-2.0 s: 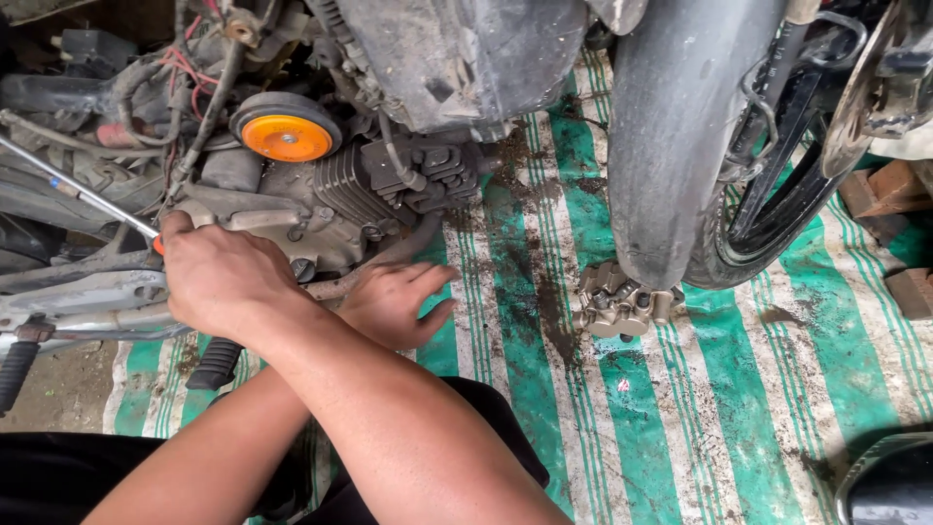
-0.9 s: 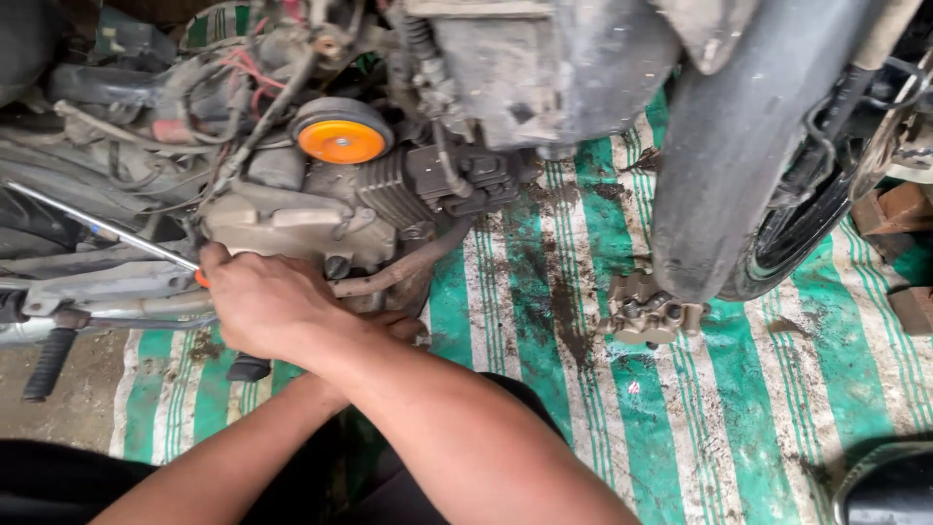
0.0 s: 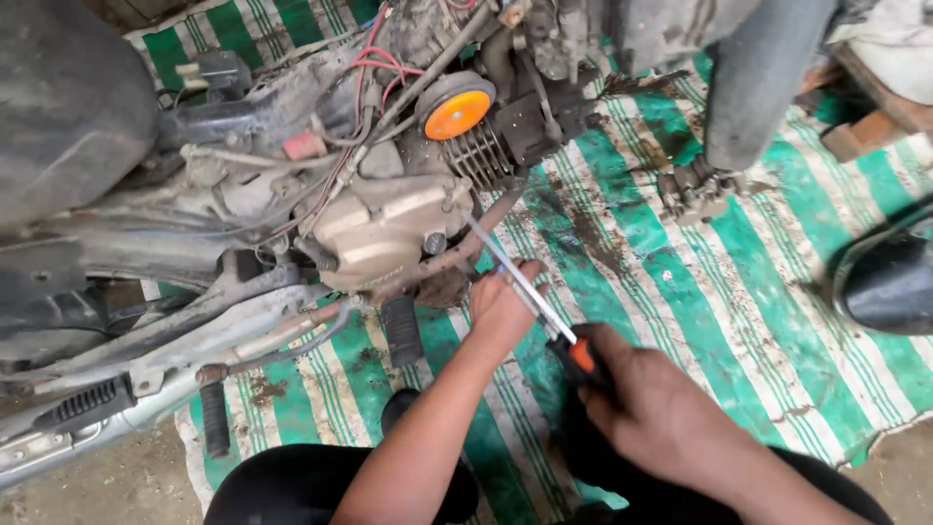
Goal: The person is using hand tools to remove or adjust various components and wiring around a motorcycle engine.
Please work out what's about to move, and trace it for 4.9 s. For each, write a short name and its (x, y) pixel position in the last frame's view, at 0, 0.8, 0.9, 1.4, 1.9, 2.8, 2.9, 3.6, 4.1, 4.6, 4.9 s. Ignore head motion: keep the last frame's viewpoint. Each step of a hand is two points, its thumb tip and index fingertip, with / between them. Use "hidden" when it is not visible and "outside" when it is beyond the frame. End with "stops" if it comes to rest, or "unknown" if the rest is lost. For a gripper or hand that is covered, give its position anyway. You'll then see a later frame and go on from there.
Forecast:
orange and black screwdriver: (566, 335) (592, 239) (588, 234) (578, 241) (590, 301) (576, 379) stops
black-handled socket driver with blue band: (550, 332) (577, 247) (572, 244) (563, 250) (578, 307) (566, 378) stops
left hand: (541, 294)/(535, 274) (495, 416)/(486, 381) (488, 417)/(478, 389) (484, 419)/(478, 385) (493, 415)/(488, 384) (491, 405)/(484, 364) (491, 405)/(484, 363) (492, 398)/(483, 359) (488, 397)/(480, 358) (485, 398)/(478, 365) (484, 398)/(476, 365)
right hand: (601, 405)/(576, 348) (596, 294)/(589, 262) (589, 289)/(579, 263) (578, 293)/(568, 267) (604, 341)/(589, 322) (618, 393)/(599, 371) (619, 392)/(600, 371) (616, 393)/(601, 378) (618, 396)/(602, 382) (622, 399)/(601, 389) (621, 402)/(603, 390)

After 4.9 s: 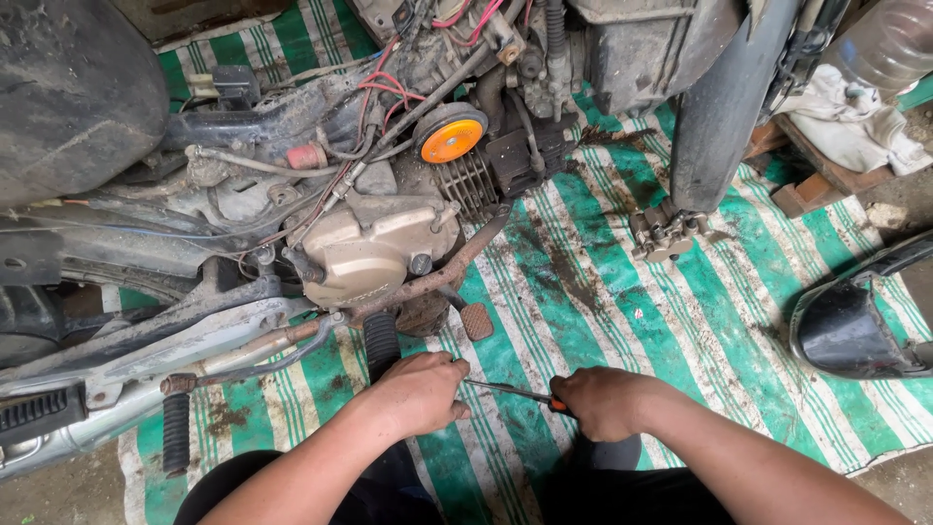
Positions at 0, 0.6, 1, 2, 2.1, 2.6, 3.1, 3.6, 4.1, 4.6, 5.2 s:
orange and black screwdriver: (548, 401) (548, 405) (550, 405) (554, 402) (559, 391) (554, 397) (652, 269) (610, 266) (611, 265) (618, 256) (610, 261)
black-handled socket driver with blue band: (538, 398) (539, 402) (541, 402) (545, 399) (550, 388) (545, 395) (646, 270) (597, 267) (598, 267) (605, 257) (597, 261)
right hand: (593, 420)/(576, 409) (592, 420)/(578, 411) (591, 420)/(578, 411) (598, 419)/(579, 410) (604, 411)/(583, 403) (604, 415)/(581, 404) (665, 306)/(667, 294) (625, 304)/(622, 271) (620, 302)/(619, 274) (622, 296)/(626, 265) (620, 303)/(617, 268)

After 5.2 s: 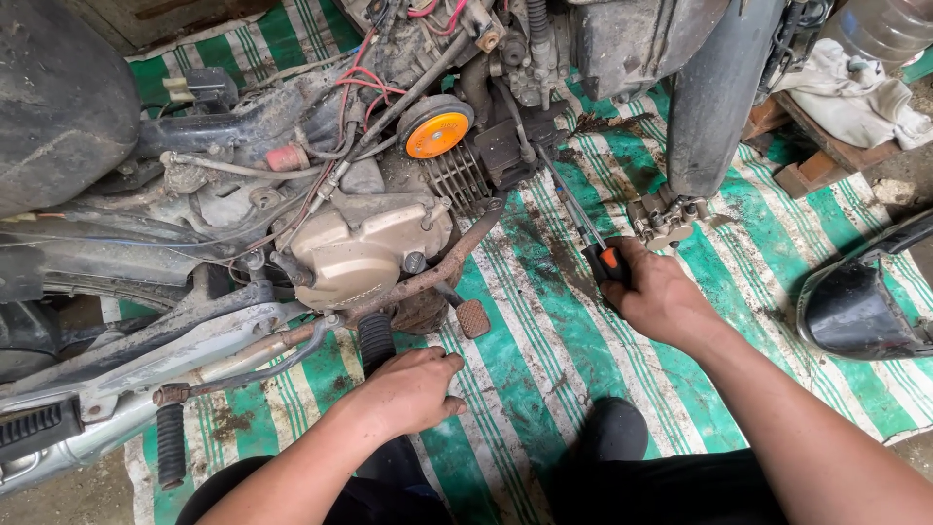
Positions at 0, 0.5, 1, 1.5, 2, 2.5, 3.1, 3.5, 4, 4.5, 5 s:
orange and black screwdriver: (602, 248) (594, 281) (531, 313) (524, 283) (478, 241) (535, 242) (568, 225) (494, 280) (480, 262) (545, 257) (689, 188)
black-handled socket driver with blue band: (589, 249) (581, 282) (511, 313) (433, 275) (379, 268) (384, 276) (400, 275) (407, 270) (385, 275) (454, 273) (489, 266)
left hand: (457, 407)/(452, 369) (462, 396)/(458, 362) (489, 312)/(494, 314) (441, 291)/(446, 289) (390, 293)/(402, 281) (398, 298)/(407, 286) (405, 303)/(413, 289) (415, 296)/(422, 280) (396, 297)/(399, 282) (461, 307)/(456, 285) (494, 294)/(487, 272)
right hand: (613, 292)/(610, 255) (608, 316)/(603, 302) (511, 350)/(510, 320) (512, 303)/(514, 281) (468, 253)/(476, 239) (531, 248)/(533, 234) (572, 220)/(566, 212) (484, 300)/(488, 283) (463, 275)/(470, 262) (532, 276)/(542, 257) (715, 211)/(697, 202)

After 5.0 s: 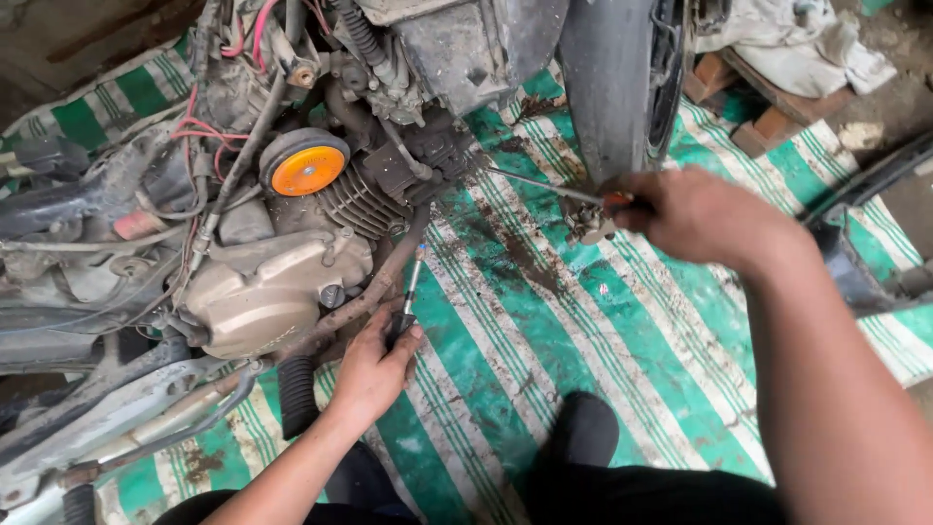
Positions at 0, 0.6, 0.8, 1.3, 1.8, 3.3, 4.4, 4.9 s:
orange and black screwdriver: (601, 198) (564, 245) (565, 249) (564, 257) (560, 261) (329, 336) (333, 299) (330, 283)
black-handled socket driver with blue band: (408, 303) (406, 252) (401, 245) (399, 245) (390, 245) (268, 297) (237, 308) (246, 293)
left hand: (414, 334)/(410, 308) (412, 278)/(396, 266) (408, 270)/(395, 261) (382, 247)/(398, 261) (370, 247)/(384, 266) (293, 315)/(272, 320) (266, 325)/(237, 319) (269, 301)/(239, 296)
right hand: (628, 222)/(614, 211) (588, 256)/(576, 248) (580, 260)/(573, 255) (577, 268)/(568, 259) (579, 270)/(569, 265) (304, 369)/(307, 356) (309, 329)/(314, 313) (304, 307)/(315, 289)

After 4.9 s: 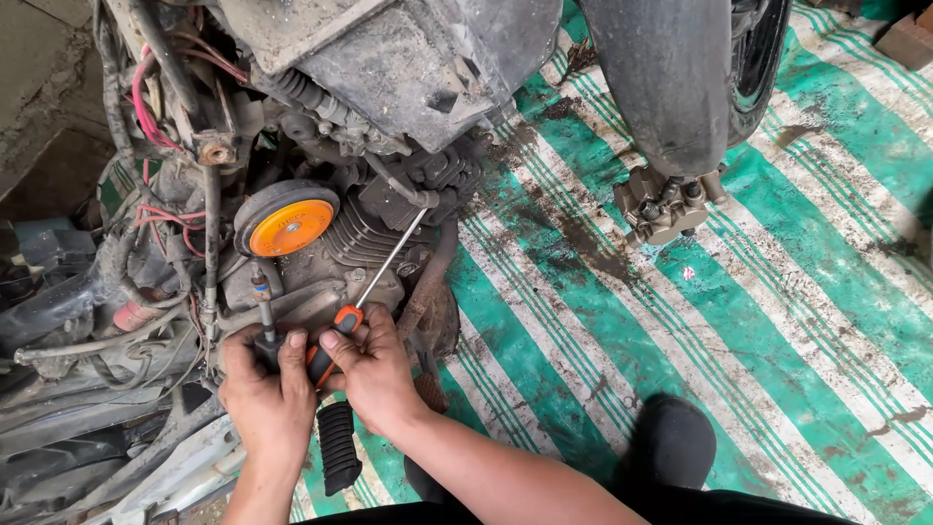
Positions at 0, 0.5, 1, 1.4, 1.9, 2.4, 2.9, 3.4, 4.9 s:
orange and black screwdriver: (356, 308) (365, 308) (367, 307) (369, 305) (373, 311) (377, 312) (400, 319) (436, 327) (309, 402)
black-handled socket driver with blue band: (270, 332) (294, 328) (314, 318) (309, 330) (302, 326) (293, 335) (330, 354) (273, 356) (292, 388)
spark plug cap with lead: (420, 197) (420, 197) (420, 197) (420, 197) (420, 197) (420, 197) (420, 197) (420, 197) (441, 193)
left hand: (293, 338)/(264, 336) (315, 332)/(287, 327) (333, 314)/(308, 309) (328, 327)/(306, 324) (324, 328)/(303, 328) (305, 338)/(306, 340) (359, 364)/(343, 345) (300, 372)/(313, 363) (327, 414)/(317, 408)
right hand: (330, 339)/(343, 315) (343, 336)/(355, 316) (346, 320)/(361, 315) (349, 322)/(365, 310) (356, 327)/(372, 317) (358, 322)/(368, 318) (387, 333)/(388, 326) (427, 327)/(431, 332) (444, 205)/(453, 173)

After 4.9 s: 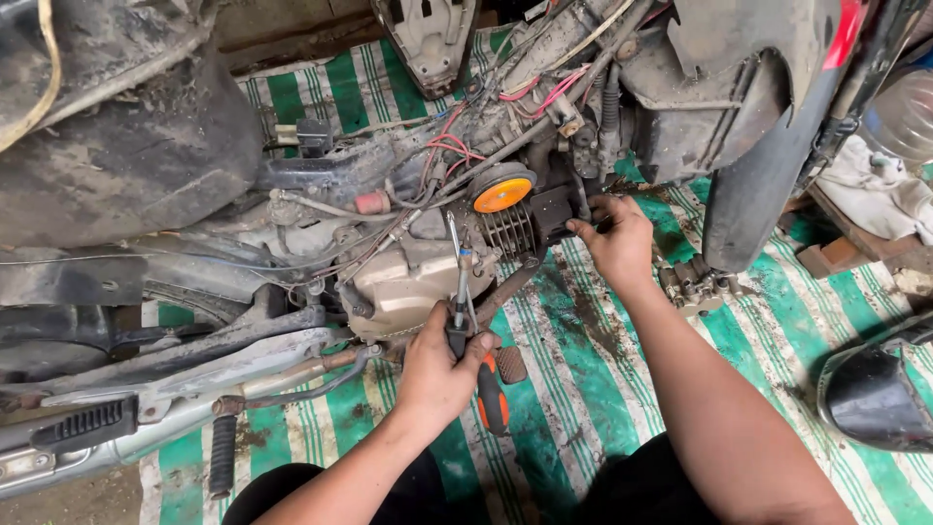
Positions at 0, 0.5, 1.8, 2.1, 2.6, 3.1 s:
orange and black screwdriver: (472, 324) (464, 315) (475, 314) (475, 316) (537, 420) (561, 411)
black-handled socket driver with blue band: (461, 309) (450, 304) (467, 303) (467, 308) (545, 415) (559, 414)
spark plug cap with lead: (586, 214) (586, 218) (608, 243) (600, 246) (585, 219) (585, 219)
left hand: (492, 335)/(471, 332) (478, 327)/(464, 327) (487, 330)/(470, 327) (487, 332)/(469, 325) (528, 432)/(530, 424) (555, 427)/(551, 407)
right hand: (573, 225)/(590, 206) (577, 230)/(597, 221) (615, 230)/(593, 233) (607, 233)/(590, 235) (639, 307)/(629, 305) (682, 516)/(683, 504)

